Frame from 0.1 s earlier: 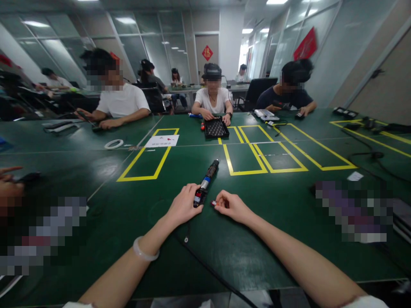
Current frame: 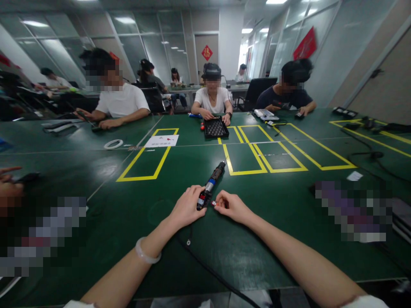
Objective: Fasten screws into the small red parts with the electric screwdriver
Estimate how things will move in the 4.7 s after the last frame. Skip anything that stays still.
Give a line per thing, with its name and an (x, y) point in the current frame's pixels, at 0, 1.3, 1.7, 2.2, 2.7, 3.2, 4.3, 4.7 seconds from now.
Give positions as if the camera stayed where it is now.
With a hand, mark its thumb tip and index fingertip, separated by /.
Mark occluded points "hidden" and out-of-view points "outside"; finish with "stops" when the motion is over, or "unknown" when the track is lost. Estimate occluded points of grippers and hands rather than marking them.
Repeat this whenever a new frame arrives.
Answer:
black and blue electric screwdriver: (211, 185) (202, 174) (155, 165) (140, 167) (142, 163) (139, 170) stops
small red part: (213, 203) (196, 189) hidden hidden hidden (214, 205) stops
left hand: (204, 208)/(207, 189) (198, 191)/(198, 176) (154, 178)/(148, 170) (141, 180)/(135, 179) (148, 174)/(146, 172) (213, 207)/(219, 195) (212, 205)/(214, 204) (195, 188)/(196, 186)

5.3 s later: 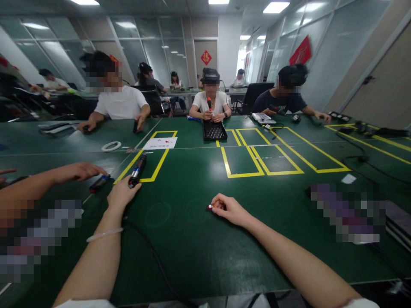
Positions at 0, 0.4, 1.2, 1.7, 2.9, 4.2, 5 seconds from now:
black and blue electric screwdriver: (137, 171) (157, 172) (219, 191) (219, 191) (142, 169) stops
left hand: (141, 182)/(134, 177) (164, 187)/(155, 180) (213, 218)/(214, 196) (213, 214)/(215, 195) (142, 182)/(134, 176) (210, 213)/(216, 196) (210, 209)/(213, 203)

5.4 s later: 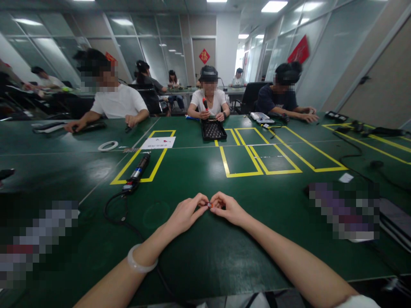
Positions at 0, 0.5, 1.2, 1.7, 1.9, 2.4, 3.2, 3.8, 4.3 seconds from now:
black and blue electric screwdriver: (138, 172) (138, 172) (138, 171) (143, 171) (153, 172) (201, 184) (215, 190) (192, 177) (141, 170)
small red part: (209, 205) (209, 206) (208, 207) (207, 209) (207, 209) (209, 207) (192, 197) (182, 192) hidden
left hand: (208, 207)/(209, 205) (207, 206)/(208, 206) (139, 186)/(130, 180) (147, 188)/(138, 179) (157, 190)/(149, 181) (196, 206)/(197, 190) (212, 212)/(211, 195) (186, 193)/(183, 180) (139, 181)/(132, 176)

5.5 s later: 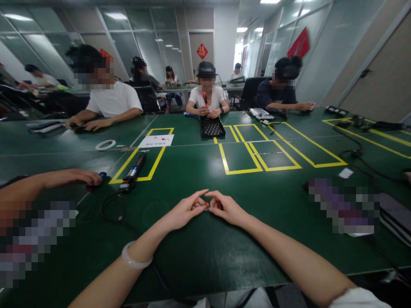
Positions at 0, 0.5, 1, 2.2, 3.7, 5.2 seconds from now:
black and blue electric screwdriver: (135, 170) (135, 170) (135, 170) (139, 170) (214, 188) (123, 173)
left hand: (205, 207)/(209, 191) (206, 208)/(210, 198) (207, 209)/(208, 205) (142, 187)/(135, 177) (207, 215)/(210, 195) (128, 185)/(117, 177)
right hand: (210, 210)/(205, 199) (209, 208)/(208, 202) (208, 208)/(209, 202) (209, 209)/(210, 205) (209, 210)/(210, 210) (213, 207)/(213, 208)

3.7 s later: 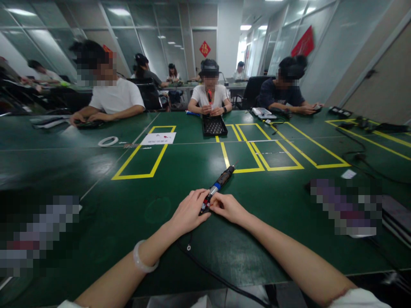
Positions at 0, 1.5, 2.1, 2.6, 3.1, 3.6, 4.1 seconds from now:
black and blue electric screwdriver: (217, 187) (126, 169) stops
small red part: (209, 204) hidden hidden (210, 190) (213, 197) stops
left hand: (209, 213)/(212, 193) (130, 182)/(120, 174) (129, 176)/(123, 178) (210, 193)/(213, 188) (214, 201)/(215, 193) (214, 200)/(216, 196) (213, 200)/(214, 197)
right hand: (211, 208)/(212, 208) (214, 205)/(215, 206) (214, 206)/(214, 207) (215, 203)/(212, 193) (215, 200)/(216, 199) stops

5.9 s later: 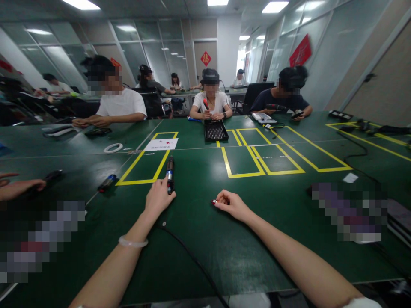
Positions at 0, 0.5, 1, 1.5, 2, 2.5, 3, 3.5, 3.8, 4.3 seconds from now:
black and blue electric screwdriver: (170, 175) (215, 187) (217, 187) (217, 186) (198, 179) (139, 172) (126, 174) (126, 173) (127, 177) (127, 177)
left hand: (174, 191)/(169, 179) (208, 211)/(214, 191) (212, 212)/(216, 192) (214, 205)/(215, 189) (194, 196)/(193, 181) (140, 184)/(131, 179) (132, 188)/(121, 186) (129, 181)/(122, 183) (184, 186)/(184, 185) (215, 205)/(218, 194)

